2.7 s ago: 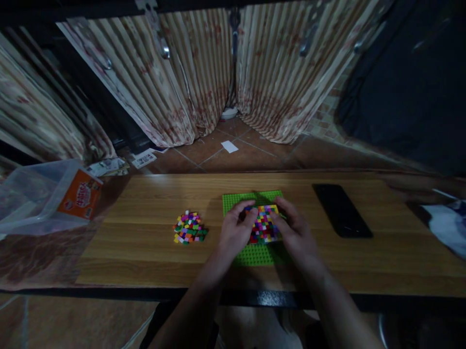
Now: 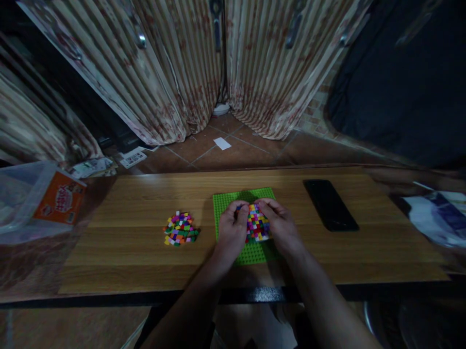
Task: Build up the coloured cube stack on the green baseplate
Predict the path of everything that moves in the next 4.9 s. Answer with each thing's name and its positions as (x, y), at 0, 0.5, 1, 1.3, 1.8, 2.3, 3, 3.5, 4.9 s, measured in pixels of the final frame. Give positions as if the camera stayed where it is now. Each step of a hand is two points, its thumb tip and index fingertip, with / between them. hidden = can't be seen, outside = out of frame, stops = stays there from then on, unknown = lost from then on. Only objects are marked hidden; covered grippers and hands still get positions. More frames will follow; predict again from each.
green baseplate with coloured cube stack: (246, 226) (246, 226) (246, 226) (246, 226) (246, 226) (246, 226) (239, 219) (239, 216) (236, 216)
left hand: (247, 206)/(251, 209) (249, 207)/(252, 211) (246, 206)/(250, 212) (243, 205)/(248, 214) (243, 205)/(248, 204) (234, 199)/(237, 198) (224, 216)/(236, 206) (168, 220)/(175, 216) (246, 216)/(247, 213)
right hand: (257, 202)/(255, 206) (256, 202)/(255, 208) (255, 202)/(253, 204) (244, 218)/(249, 205) (244, 217)/(249, 202) (273, 226)/(270, 204) (258, 228)/(256, 209) (256, 224)/(257, 213) (253, 218)/(248, 213)

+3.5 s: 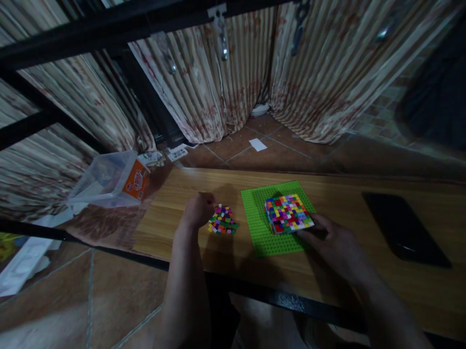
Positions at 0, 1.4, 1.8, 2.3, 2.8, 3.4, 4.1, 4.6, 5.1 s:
small magenta brick: hidden (297, 215) (299, 213) (303, 211) (319, 211) (310, 223) (307, 222) hidden hidden
small magenta brick: hidden (294, 212) (296, 212) (299, 211) (271, 199) hidden hidden hidden hidden
left hand: (211, 208)/(217, 206) (293, 217)/(295, 214) (297, 217)/(300, 215) (298, 214)/(302, 215) (268, 198)/(272, 198) stops
right hand: (300, 229)/(300, 217) (302, 220)/(296, 214) (301, 219)/(295, 214) (305, 217)/(299, 214) (320, 216)/(319, 213) (311, 226)/(311, 226) (307, 223)/(311, 229) (305, 218)/(308, 211) (303, 219)/(306, 215)

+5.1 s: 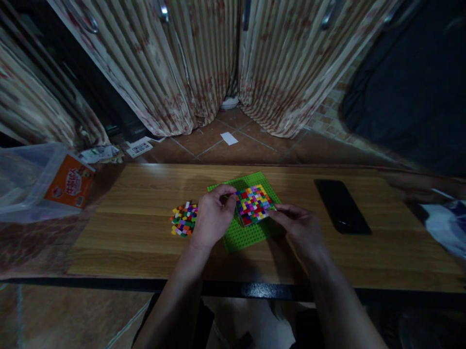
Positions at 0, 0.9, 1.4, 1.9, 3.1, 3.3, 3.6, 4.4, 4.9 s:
small magenta brick: hidden (257, 203) (263, 208) (271, 207) hidden hidden hidden hidden hidden
left hand: (234, 196)/(240, 195) (256, 205)/(261, 202) (261, 210)/(269, 201) (236, 196)/(235, 181) (242, 203)/(242, 193) (241, 203)/(241, 194) (232, 197)/(235, 189) (180, 205)/(188, 202) (186, 203)/(191, 202)
right hand: (267, 211)/(269, 207) (280, 208)/(277, 201) (267, 212)/(262, 208) (270, 211)/(271, 211) (266, 206)/(271, 203) (265, 207)/(270, 203) (281, 204)/(282, 201) (281, 207)/(282, 205) (279, 208)/(279, 207)

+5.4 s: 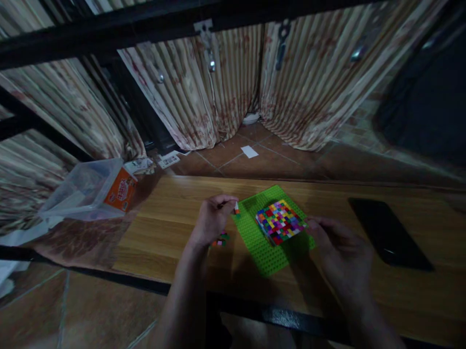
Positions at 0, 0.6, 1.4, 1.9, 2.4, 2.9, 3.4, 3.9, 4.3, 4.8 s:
small green brick: (237, 215) (301, 223) (302, 221) (301, 219) (320, 221) (296, 224) (290, 224) (289, 225) hidden hidden
small orange brick: (236, 211) (298, 219) (297, 221) (295, 218) (266, 203) hidden hidden hidden hidden hidden
small white brick: (237, 206) (292, 214) (289, 220) (285, 219) (259, 204) stops
left hand: (238, 202)/(242, 204) (293, 212)/(291, 209) (297, 223)/(299, 226) (292, 221)/(294, 221) (267, 207)/(267, 209) stops
right hand: (309, 223)/(309, 222) (301, 226)/(299, 222) (303, 227)/(296, 219) (305, 226)/(300, 220) (319, 225)/(321, 222) (300, 230)/(293, 225) (293, 227)/(292, 225) (294, 226)/(290, 224) (291, 223)/(293, 223) (303, 220)/(300, 219)

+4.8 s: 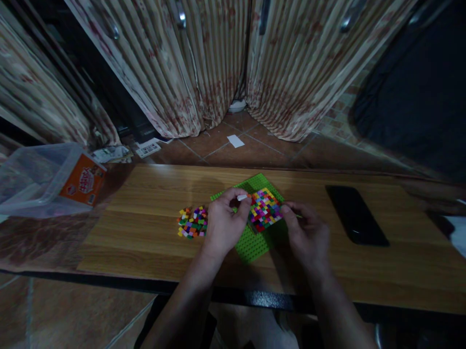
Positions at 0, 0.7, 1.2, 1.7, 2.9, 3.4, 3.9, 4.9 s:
small orange brick: hidden hidden hidden hidden (286, 211) (274, 215) (270, 217) (268, 211)
small white brick: (242, 197) (244, 199) (246, 198) (258, 203) (244, 192) (244, 194) stops
left hand: (249, 199)/(251, 201) (250, 201)/(252, 203) (252, 201)/(255, 203) (262, 207)/(268, 200) (248, 194)/(250, 193) (249, 197)/(251, 196) stops
right hand: (283, 208)/(280, 207) (273, 210)/(275, 200) (274, 209)/(274, 200) (278, 208)/(275, 198) (288, 215)/(287, 215) (276, 217)/(276, 218) (272, 216)/(273, 221) (269, 211)/(269, 215)

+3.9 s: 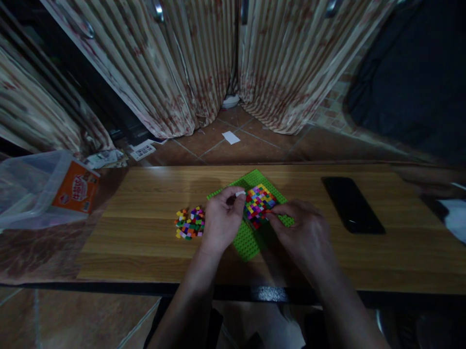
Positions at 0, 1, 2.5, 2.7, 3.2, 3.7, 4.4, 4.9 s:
small white brick: (240, 193) (240, 195) (240, 196) (240, 195) (241, 197) (254, 199) (265, 199) (280, 205)
left hand: (245, 195)/(248, 195) (244, 197)/(248, 195) (242, 197)/(246, 195) (243, 198)/(246, 196) (245, 199)/(249, 196) (254, 202)/(258, 190) (263, 202)/(265, 201) (241, 193)/(242, 193)
right hand: (269, 212)/(270, 217) (266, 207)/(266, 211) (267, 205)/(269, 191) (267, 204)/(270, 191) (267, 204)/(269, 193) (266, 204)/(263, 193) (269, 205)/(261, 201) (284, 207)/(277, 206)

